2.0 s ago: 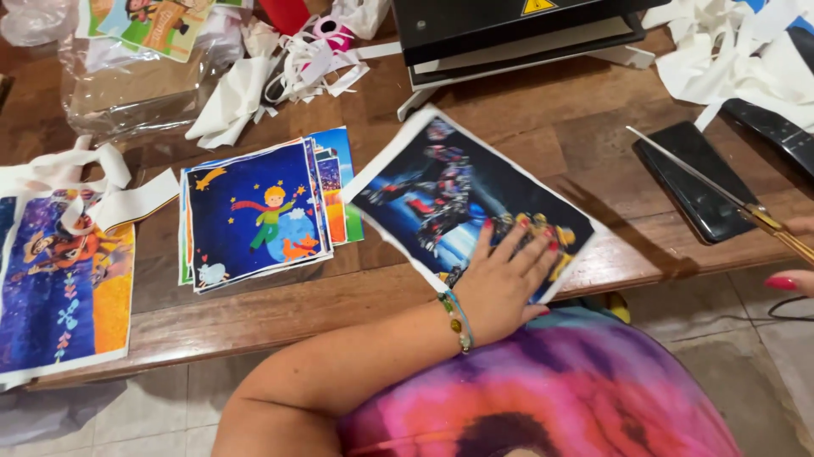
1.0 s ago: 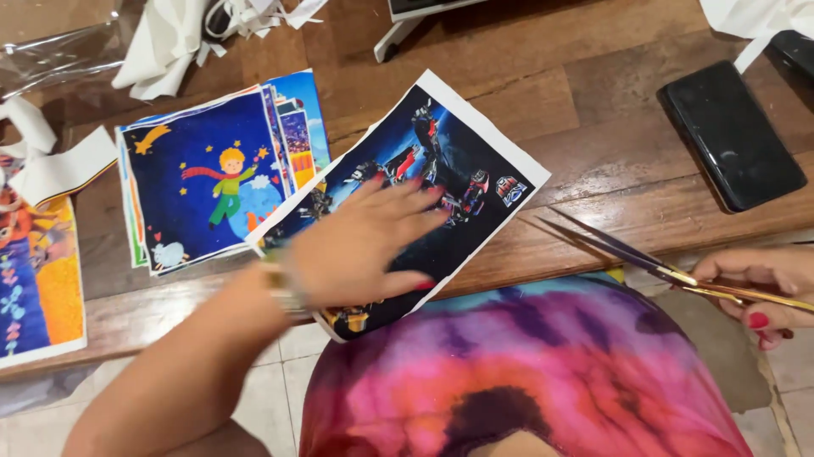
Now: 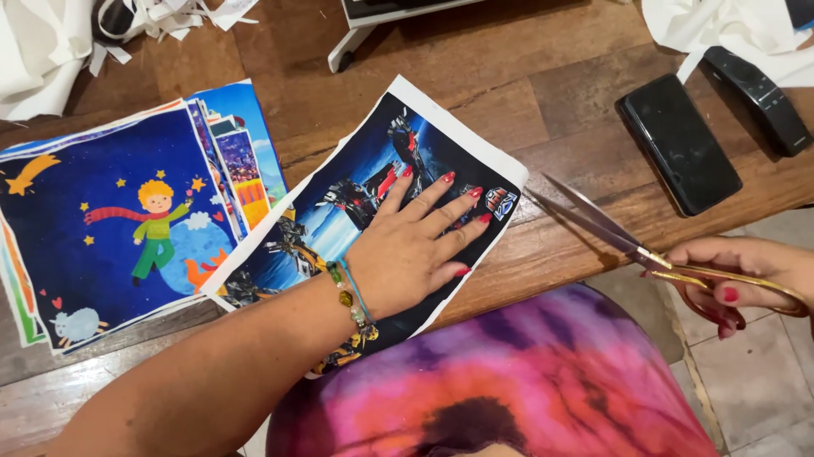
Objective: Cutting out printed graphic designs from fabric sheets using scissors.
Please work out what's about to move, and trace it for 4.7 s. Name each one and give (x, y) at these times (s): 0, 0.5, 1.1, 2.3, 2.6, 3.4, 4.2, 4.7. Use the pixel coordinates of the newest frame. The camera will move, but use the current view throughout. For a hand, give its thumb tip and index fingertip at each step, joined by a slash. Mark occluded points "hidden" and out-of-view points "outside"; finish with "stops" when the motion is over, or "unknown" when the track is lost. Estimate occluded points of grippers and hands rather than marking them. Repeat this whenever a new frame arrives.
gold-handled scissors: (649, 259) (622, 247) (603, 234) (596, 237) (591, 234) (585, 230) (579, 226) (574, 222)
left hand: (469, 269)/(485, 223) (469, 279)/(487, 225) (469, 281)/(487, 229) (469, 282)/(488, 231) (469, 283)/(488, 232) (469, 286)/(489, 236) stops
right hand: (712, 295)/(653, 277) (671, 291)/(635, 254) (634, 293)/(628, 256) (615, 295)/(618, 261) (611, 291)/(618, 262) (605, 288)/(612, 259) (594, 285)/(603, 251) (589, 282)/(600, 246)

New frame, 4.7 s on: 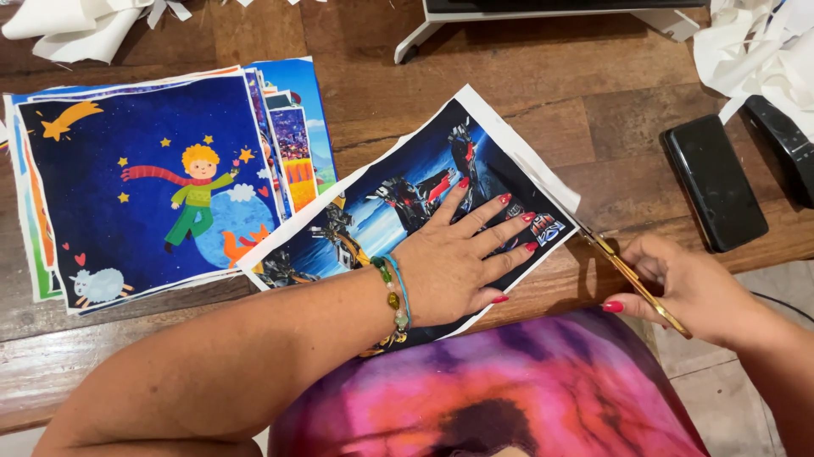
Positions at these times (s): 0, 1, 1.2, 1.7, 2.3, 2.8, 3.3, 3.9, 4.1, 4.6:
dark Transformers print fabric: (413, 222) (416, 221) (416, 222) (417, 221) (421, 221) (422, 221) (427, 247) (373, 233) (358, 230) (366, 235)
gold-handled scissors: (602, 245) (594, 236) (590, 231) (586, 225) (582, 222) (582, 219) (574, 219) (512, 142) (489, 138) (489, 153)
white fabric border strip: hidden hidden hidden hidden hidden hidden (525, 154) (379, 50) (351, 40) (397, 77)
left hand: (501, 297)/(531, 250) (503, 299)/(533, 253) (505, 300)/(532, 254) (507, 300)/(535, 254) (508, 300)/(536, 254) (506, 302)/(537, 257) (466, 179)/(454, 114) (385, 94)/(378, 111) (386, 105)/(381, 93) (410, 129)/(413, 109)
right hand: (612, 305)/(624, 271) (601, 293)/(610, 249) (595, 290)/(604, 236) (594, 288)/(604, 233) (590, 279)/(601, 227) (587, 274)/(601, 231) (592, 276)/(588, 227) (561, 201)/(511, 151) (534, 202)/(492, 148) (530, 223)/(499, 151)

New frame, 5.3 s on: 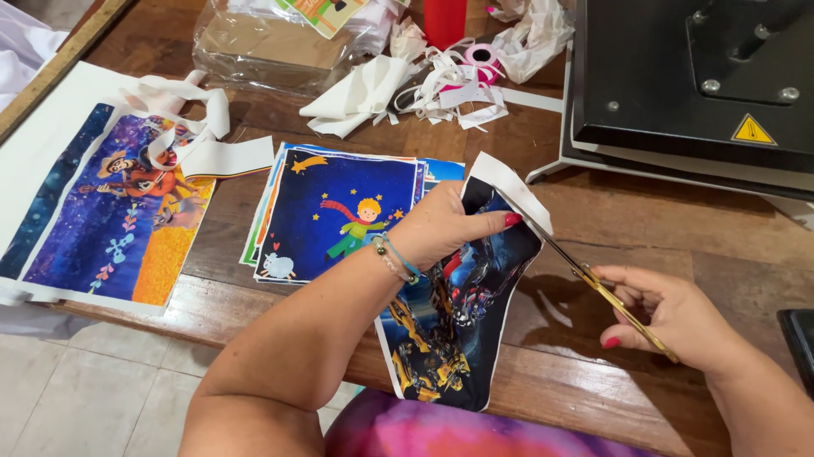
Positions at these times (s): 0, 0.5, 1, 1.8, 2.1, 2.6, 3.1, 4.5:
dark Transformers print fabric: (455, 294) (455, 301) (456, 301) (457, 301) (463, 302) (463, 297) (463, 302) (466, 307)
left hand: (515, 221)/(520, 213) (524, 231)/(528, 226) (523, 235)/(528, 227) (512, 215)/(506, 223) (516, 225)/(524, 222) (511, 219)/(500, 230) (515, 230)/(507, 235) (509, 210)/(494, 233)
right hand: (604, 344)/(595, 274) (596, 343)/(588, 273) (589, 347)/(586, 275) (597, 348)/(592, 277) (592, 350)/(588, 276) (594, 345)/(590, 274) (588, 343)/(584, 273) (587, 339)/(582, 271)

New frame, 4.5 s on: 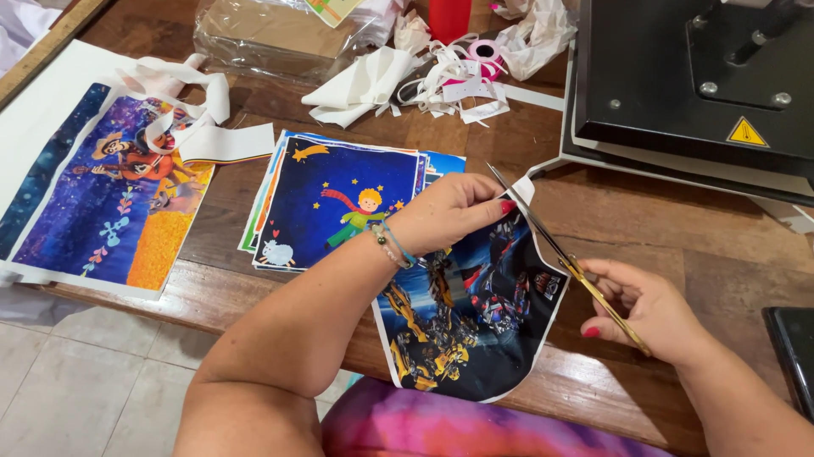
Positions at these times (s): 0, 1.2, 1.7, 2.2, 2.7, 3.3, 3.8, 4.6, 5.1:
dark Transformers print fabric: (468, 298) (469, 302) (471, 302) (470, 304) (475, 306) (492, 326) (499, 311) (493, 300) (504, 238)
gold-handled scissors: (571, 267) (568, 267) (569, 270) (569, 270) (595, 256) (687, 245) stops
white fabric border strip: (523, 193) (525, 202) (524, 206) (523, 210) (522, 214) (549, 253) hidden hidden hidden
left hand: (513, 203)/(497, 226) (519, 215)/(483, 235) (519, 217)/(491, 235) (524, 223)/(480, 237) (523, 226)/(484, 239) (546, 267)/(563, 276) (528, 213)/(537, 221) (522, 243)/(549, 209) (457, 190)/(449, 124)
right hand: (582, 333)/(579, 267) (571, 331)/(569, 267) (577, 333)/(571, 270) (578, 334)/(569, 269) (593, 312)/(597, 254) (573, 276)/(558, 239) unknown

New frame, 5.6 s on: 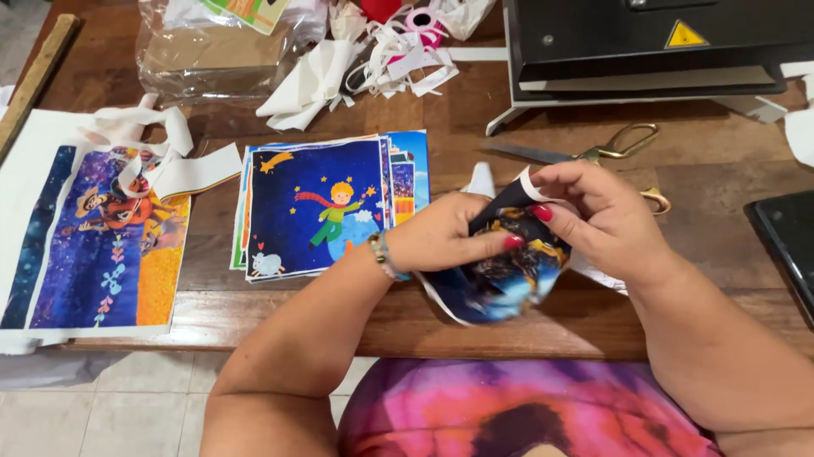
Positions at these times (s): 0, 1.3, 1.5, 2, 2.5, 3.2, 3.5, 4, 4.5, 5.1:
dark Transformers print fabric: (499, 260) (458, 225) (449, 223) (444, 228) (447, 225) (434, 213) (442, 216) (441, 219) stops
gold-handled scissors: (595, 156) (590, 160) (589, 161) (631, 221) (659, 297) (543, 143) (535, 189) (527, 195) stops
left hand: (518, 252)/(503, 255) (480, 173)/(474, 162) (466, 173)/(463, 161) (467, 168)/(464, 169) (465, 168)/(458, 170) (447, 151)/(449, 150) (460, 153)/(459, 151) (456, 156)/(462, 150) (458, 153)/(454, 151) (461, 157)/(457, 156)
right hand: (541, 213)/(534, 181) (635, 201)/(611, 162) (644, 197)/(621, 150) (675, 295)/(676, 267) (687, 368)/(680, 297) (573, 224)/(550, 162) (559, 249)/(547, 191) (557, 254)/(545, 204) stops

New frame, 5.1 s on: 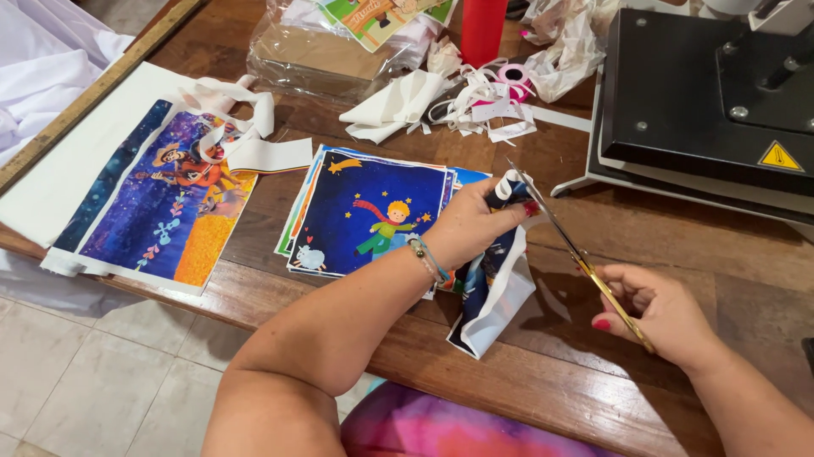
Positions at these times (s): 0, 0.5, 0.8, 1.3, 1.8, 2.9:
dark Transformers print fabric: (492, 267) (492, 263) (492, 257) (499, 262) (497, 264) (505, 276)
left hand: (530, 210)/(525, 208) (530, 204)/(526, 200) (515, 184)/(512, 181) (523, 194)/(521, 193) (521, 193)/(519, 193) (537, 215)/(541, 212)

